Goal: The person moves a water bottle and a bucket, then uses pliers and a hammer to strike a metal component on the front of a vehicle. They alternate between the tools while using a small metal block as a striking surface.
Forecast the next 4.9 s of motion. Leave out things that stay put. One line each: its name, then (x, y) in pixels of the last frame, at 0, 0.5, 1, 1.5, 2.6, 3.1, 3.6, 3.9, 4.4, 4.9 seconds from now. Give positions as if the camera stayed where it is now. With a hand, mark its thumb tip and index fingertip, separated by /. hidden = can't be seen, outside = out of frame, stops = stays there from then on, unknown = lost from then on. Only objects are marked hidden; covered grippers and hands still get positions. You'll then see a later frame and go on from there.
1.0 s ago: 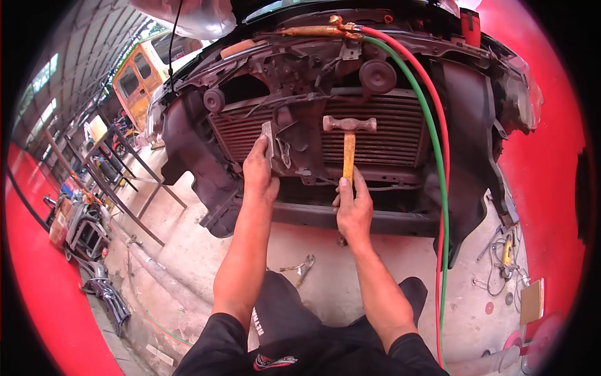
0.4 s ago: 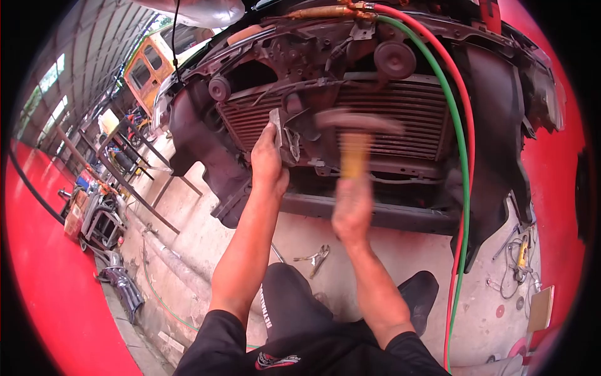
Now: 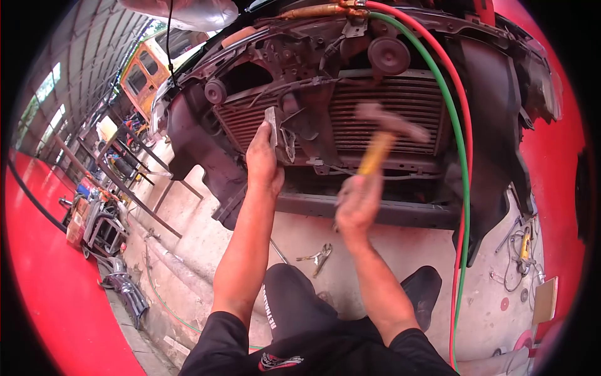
yellow-handled hammer: (376, 154) (323, 156) (360, 140) (339, 161) (318, 164) (369, 163) (321, 165) (324, 169) (364, 276) (320, 286)
small gray metal block: (270, 124) (263, 131) (274, 126) (273, 123) (272, 125) (275, 124) (273, 126) (271, 129) (307, 292) (316, 311)
left hand: (262, 124)/(275, 120) (259, 123)/(273, 120) (266, 123)/(280, 119) (266, 119)/(280, 117) (267, 120)/(280, 119) (267, 118)/(282, 117) (266, 121)/(282, 117) (263, 126)/(277, 119) (301, 278)/(316, 279) (311, 293)/(328, 302)
right hand: (354, 177)/(363, 157) (326, 182)/(334, 161) (350, 172)/(358, 152) (338, 186)/(351, 170) (318, 189)/(332, 165) (339, 184)/(350, 167) (319, 193)/(328, 173) (321, 195)/(329, 173) (365, 291)/(366, 285) (327, 303)/(335, 297)

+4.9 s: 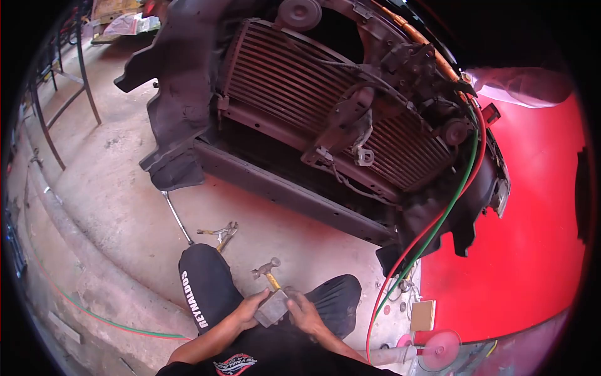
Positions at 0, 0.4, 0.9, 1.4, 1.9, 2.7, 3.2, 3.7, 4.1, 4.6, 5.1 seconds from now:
yellow-handled hammer: (273, 281) (336, 262) (415, 198) (403, 187) (425, 196) (403, 189) (419, 200) (395, 189) (389, 225) (306, 293) (412, 320)
small gray metal block: (271, 308) (265, 275) (360, 120) (345, 119) (355, 114) (352, 119) (356, 113) (355, 115) (330, 134) (256, 288) (256, 301)
left hand: (266, 289)/(282, 299) (259, 261)/(269, 259) (361, 108)/(359, 105) (354, 100)/(355, 102) (361, 105)/(361, 103) (361, 103)/(364, 106) (361, 101)/(364, 105) (363, 105)/(362, 103) (332, 114)/(337, 109) (258, 275)/(260, 278) (263, 292)/(262, 292)
right hand: (288, 301)/(288, 294) (336, 276)/(336, 265) (385, 209)/(383, 189) (361, 198)/(365, 176) (380, 199)/(383, 179) (360, 202)/(368, 178) (374, 204)/(376, 184) (354, 201)/(362, 186) (351, 240)/(357, 217) (288, 288)/(286, 290) (434, 305)/(424, 285)

